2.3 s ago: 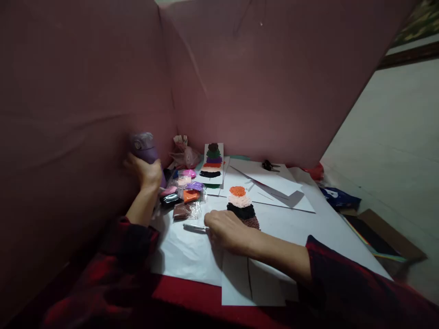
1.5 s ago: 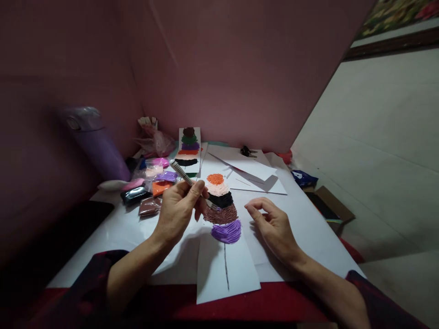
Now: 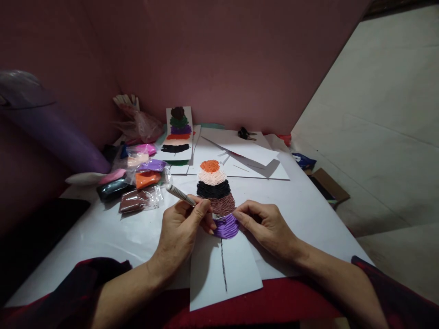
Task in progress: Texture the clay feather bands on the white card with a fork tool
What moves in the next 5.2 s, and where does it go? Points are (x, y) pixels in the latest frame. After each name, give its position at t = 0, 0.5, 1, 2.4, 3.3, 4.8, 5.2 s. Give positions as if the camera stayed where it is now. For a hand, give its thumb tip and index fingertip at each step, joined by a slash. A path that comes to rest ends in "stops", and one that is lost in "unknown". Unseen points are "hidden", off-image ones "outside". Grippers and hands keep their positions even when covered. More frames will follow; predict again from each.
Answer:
fork with striped handle: (191, 202) (191, 205) (186, 205) (168, 194) (179, 204) (175, 204) (168, 204)
left hand: (211, 199)/(210, 210) (211, 203)/(209, 212) (206, 202)/(204, 212) (186, 190)/(183, 203) (201, 201)/(199, 216) (195, 204)/(191, 219) (186, 203)/(183, 217)
right hand: (236, 214)/(236, 223) (231, 240)/(260, 254) (230, 239)/(255, 255) (229, 247)/(256, 255) (229, 247)/(256, 253) (229, 247)/(253, 254) (229, 247)/(253, 256)

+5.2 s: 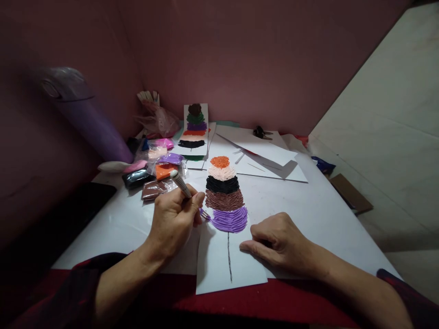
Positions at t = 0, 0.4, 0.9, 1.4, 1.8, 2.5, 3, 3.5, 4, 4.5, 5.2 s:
fork with striped handle: (188, 194) (183, 192) (194, 194) (191, 190) (186, 189) (191, 192) (202, 197) (195, 193) (192, 190) (187, 188) (199, 204)
left hand: (205, 194)/(202, 207) (204, 188)/(203, 200) (213, 194)/(210, 205) (206, 193)/(203, 204) (202, 190)/(201, 201) (211, 193)/(210, 201) (218, 198)/(219, 207) (212, 195)/(211, 205) (207, 191)/(206, 203) (202, 189)/(201, 202) (220, 208)/(220, 222)

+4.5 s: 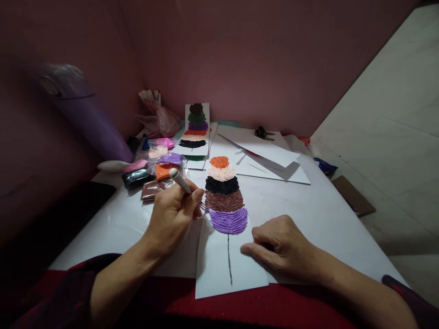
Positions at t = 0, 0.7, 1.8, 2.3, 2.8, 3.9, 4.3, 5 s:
fork with striped handle: (188, 189) (200, 206) (197, 203) (192, 200) (182, 201) (193, 202) stops
left hand: (203, 190)/(202, 204) (221, 210)/(221, 224) (214, 206)/(210, 222) (208, 204)/(203, 223) (203, 203)/(204, 214) (209, 206)/(206, 222) (205, 204)/(203, 218) (212, 200)/(215, 210)

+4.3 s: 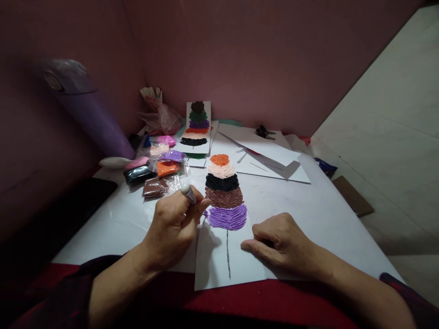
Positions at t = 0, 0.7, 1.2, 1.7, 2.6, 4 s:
fork with striped handle: (193, 198) (194, 196) (201, 196) (196, 193) (185, 189) (189, 191)
left hand: (206, 201)/(204, 214) (213, 196)/(216, 206) (217, 197)/(218, 207) (211, 194)/(211, 203) (202, 190)/(202, 202) (206, 194)/(203, 205)

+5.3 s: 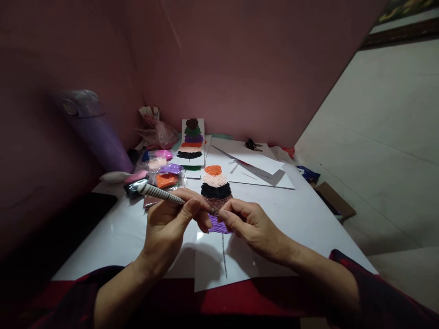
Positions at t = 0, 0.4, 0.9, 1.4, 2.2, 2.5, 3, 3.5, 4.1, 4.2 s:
fork with striped handle: (176, 199) (166, 192) (156, 192) (150, 192) (151, 193) (150, 193) (151, 193) (151, 192) (179, 194) (180, 193)
left hand: (201, 202)/(210, 207) (187, 186)/(192, 195) (179, 184)/(184, 192) (175, 184)/(179, 193) (175, 184)/(179, 194) (175, 184)/(179, 194) (175, 183)/(179, 193) (176, 184)/(180, 193) (195, 190)/(195, 200) (196, 190)/(195, 200)
right hand: (220, 212)/(225, 227) (232, 211)/(236, 220) (220, 216)/(221, 222) (212, 215)/(208, 221) (212, 210)/(206, 214) (210, 209)/(203, 212) (210, 210)/(204, 215) (216, 208)/(205, 209) (229, 272)/(235, 280) (229, 271)/(234, 279)

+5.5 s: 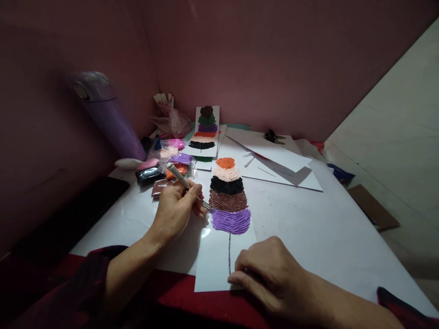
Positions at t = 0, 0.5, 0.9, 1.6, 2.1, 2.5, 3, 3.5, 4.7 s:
fork with striped handle: (187, 185) (185, 185) (180, 183) (187, 185) (191, 189) (198, 192) (202, 195) (198, 193) (187, 188)
left hand: (204, 184)/(204, 195) (201, 184)/(200, 194) (198, 180)/(197, 192) (205, 184)/(203, 194) (209, 190)/(206, 200) (215, 193)/(212, 201) (219, 197)/(216, 205) (214, 196)/(211, 206) (205, 190)/(201, 200)

